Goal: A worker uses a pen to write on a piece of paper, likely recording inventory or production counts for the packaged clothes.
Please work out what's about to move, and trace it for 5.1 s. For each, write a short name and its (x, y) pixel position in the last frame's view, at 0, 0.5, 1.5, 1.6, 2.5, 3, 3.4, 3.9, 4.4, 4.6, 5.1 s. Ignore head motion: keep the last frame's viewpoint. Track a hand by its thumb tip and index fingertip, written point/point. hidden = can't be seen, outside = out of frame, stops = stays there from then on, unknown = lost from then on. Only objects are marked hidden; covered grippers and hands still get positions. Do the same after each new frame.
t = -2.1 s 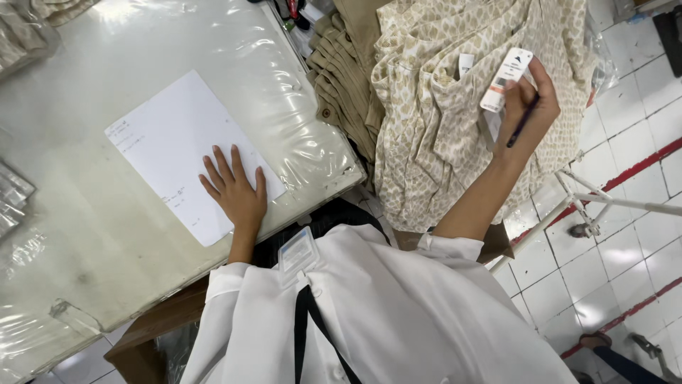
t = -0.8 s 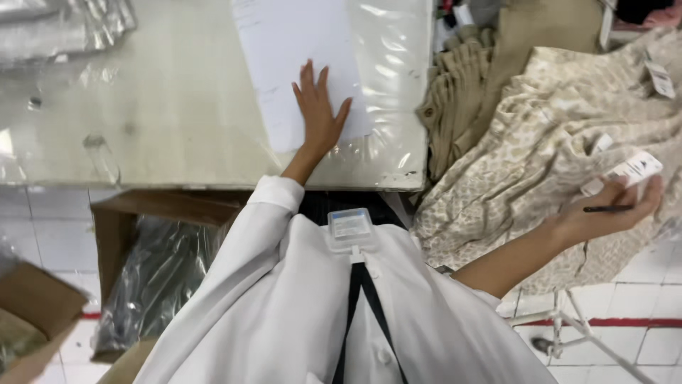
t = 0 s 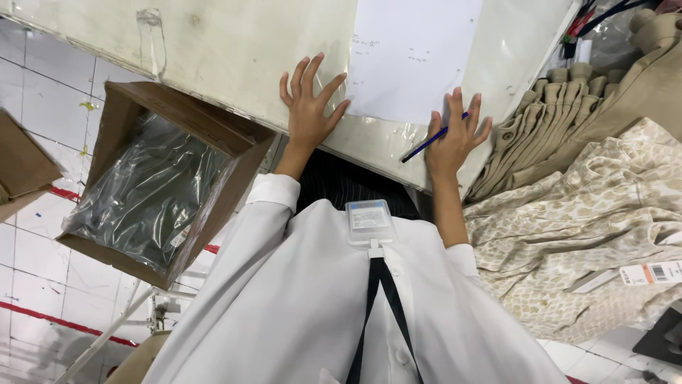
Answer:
blue pen: (433, 138) (436, 139) (443, 97) (443, 94) (435, 90) (436, 92) (436, 93) (437, 93) (443, 96) stops
left hand: (351, 103)/(345, 84) (352, 103)/(343, 84) (406, 90)/(416, 65) (406, 89)/(416, 63) (410, 85)/(417, 58) (410, 84)/(419, 57) (411, 85)/(420, 58) (411, 85)/(420, 59) (411, 85)/(420, 59) stops
right hand: (437, 117)/(449, 101) (439, 117)/(446, 105) (437, 70)/(434, 71) (431, 69)/(432, 70) (422, 67)/(423, 68) (422, 68)/(423, 71) (423, 69)/(426, 72) (423, 72)/(426, 73) (433, 67)/(435, 72) (433, 70)/(436, 72) (433, 72)/(436, 75)

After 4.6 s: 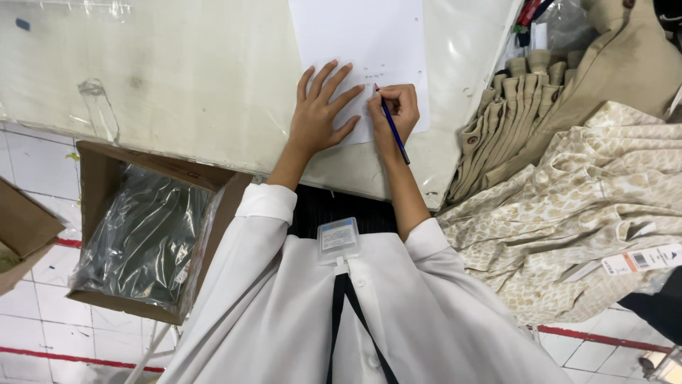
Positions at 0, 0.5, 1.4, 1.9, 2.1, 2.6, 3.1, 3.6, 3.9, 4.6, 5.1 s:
blue pen: (392, 125) (394, 123) (617, 294) (618, 317) (616, 317) (611, 310) (556, 253) (406, 113) stops
left hand: (363, 117)/(365, 92) (362, 118)/(368, 92) (378, 126)/(385, 98) (377, 128)/(379, 102) (377, 128)/(379, 102) (375, 127)/(377, 102) (376, 130)/(379, 104) (362, 114)/(368, 86) stops
right hand: (377, 101)/(379, 103) (377, 103)/(380, 107) (667, 304)/(649, 251) (642, 281)/(661, 297) (638, 284)/(654, 298) (633, 277)/(649, 290) (588, 262)/(605, 206) (382, 94)/(385, 96) stops

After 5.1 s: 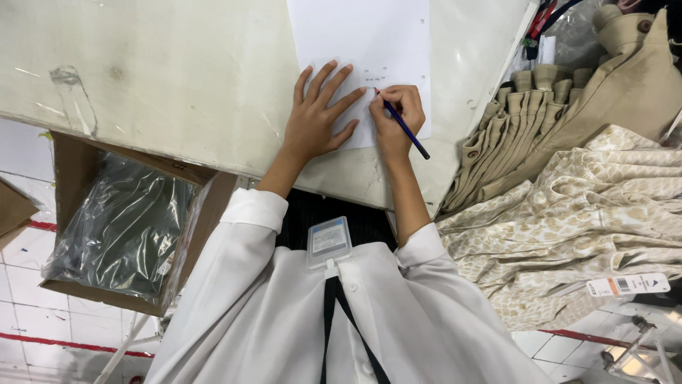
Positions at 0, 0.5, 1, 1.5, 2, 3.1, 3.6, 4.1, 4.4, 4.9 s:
white sheet of paper: (360, 60) (360, 60) (360, 60) (360, 60) (360, 60) (360, 60) (360, 60) (360, 60) (360, 60) (169, 102)
blue pen: (402, 124) (403, 124) (404, 126) (405, 127) (407, 127) (413, 121) (412, 123) (415, 124) (434, 123) (220, 161)
left hand: (360, 121)/(366, 93) (360, 122)/(367, 94) (360, 122)/(368, 95) (361, 122)/(369, 95) (362, 122)/(368, 95) (362, 123)/(368, 95) (361, 123)/(368, 96) (364, 124)/(370, 97) (361, 124)/(367, 98) (180, 154)/(158, 128)
right hand: (380, 102)/(382, 108) (383, 103)/(386, 108) (385, 103)/(387, 106) (385, 104)/(387, 107) (389, 106)/(391, 108) (389, 100)/(392, 102) (392, 103)/(394, 107) (395, 103)/(396, 109) (419, 97)/(418, 98) (204, 160)/(183, 134)

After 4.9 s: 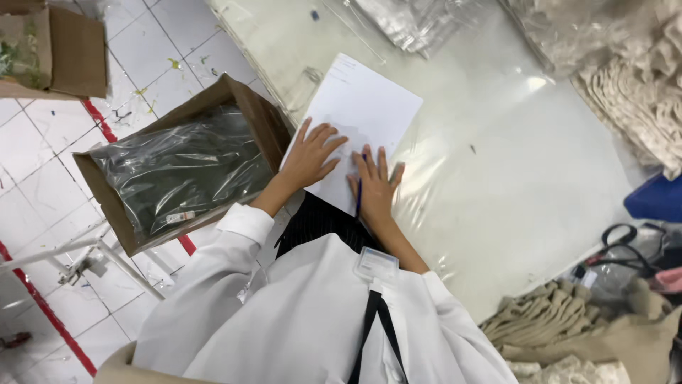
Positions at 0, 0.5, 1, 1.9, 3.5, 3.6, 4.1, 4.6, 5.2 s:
white sheet of paper: (350, 133) (256, 53) outside (253, 28) outside stops
blue pen: (359, 190) outside outside outside outside outside stops
stack of clear plastic bags: (416, 19) (416, 19) outside outside outside outside stops
left hand: (340, 167)/(347, 145) (261, 72)/(263, 45) (282, 0)/outside (267, 21)/outside outside outside unknown
right hand: (350, 182)/(356, 159) outside outside outside outside (323, 33)/(316, 19) (514, 245)/(515, 236) outside outside

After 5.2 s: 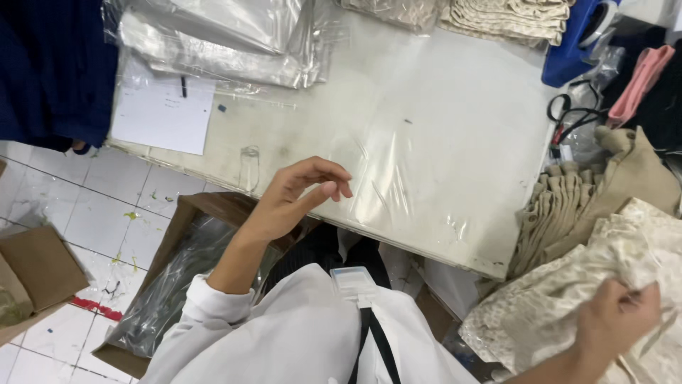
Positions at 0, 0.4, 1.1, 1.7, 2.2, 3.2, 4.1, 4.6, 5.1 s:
cream patterned shorts with tags: (586, 304) (394, 164) (418, 181) (430, 169) (438, 168) (448, 171) (476, 327) (416, 225) (421, 178)
left hand: (339, 191)/(351, 185) (390, 171)/(384, 141) (428, 180)/(426, 167) (439, 143)/(445, 159) (435, 142)/(439, 159) (418, 92)/(400, 103) (304, 332)/(310, 304) (375, 144)/(357, 109) (438, 179)/(442, 152)
right hand: (622, 284)/(622, 304) (410, 187)/(424, 170) (446, 135)/(452, 134) (448, 142)/(450, 146) (458, 145)/(457, 137) (491, 122)/(492, 108) outside (529, 177)/(565, 161) (423, 113)/(433, 107)

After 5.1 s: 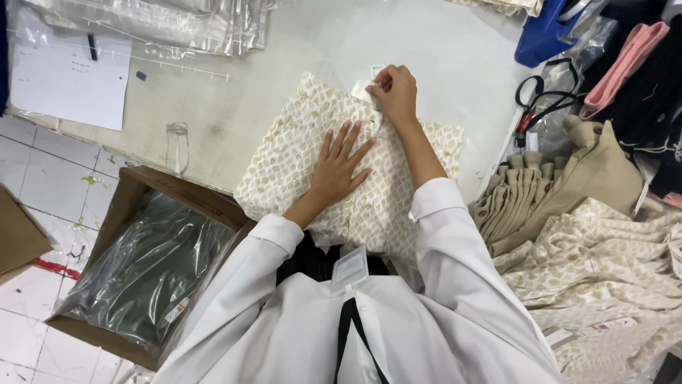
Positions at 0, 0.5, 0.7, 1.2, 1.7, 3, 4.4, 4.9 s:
cream patterned shorts with tags: (357, 171) (352, 173) (359, 180) (309, 263) (211, 383) (325, 173) (447, 148) (373, 114)
left hand: (374, 173)/(378, 144) (312, 101)/(281, 75) (313, 94)/(302, 93) (244, 322)/(301, 287) (91, 191)/(115, 192) (202, 84)/(199, 105) (376, 36)/(379, 46) (295, 146)/(299, 126)
right hand: (368, 94)/(378, 88) (450, 106)/(477, 104) (449, 147)/(455, 152) (273, 298)/(320, 284) outside/(327, 380) (456, 194)/(455, 194) (518, 303)/(484, 309) (451, 165)/(451, 165)

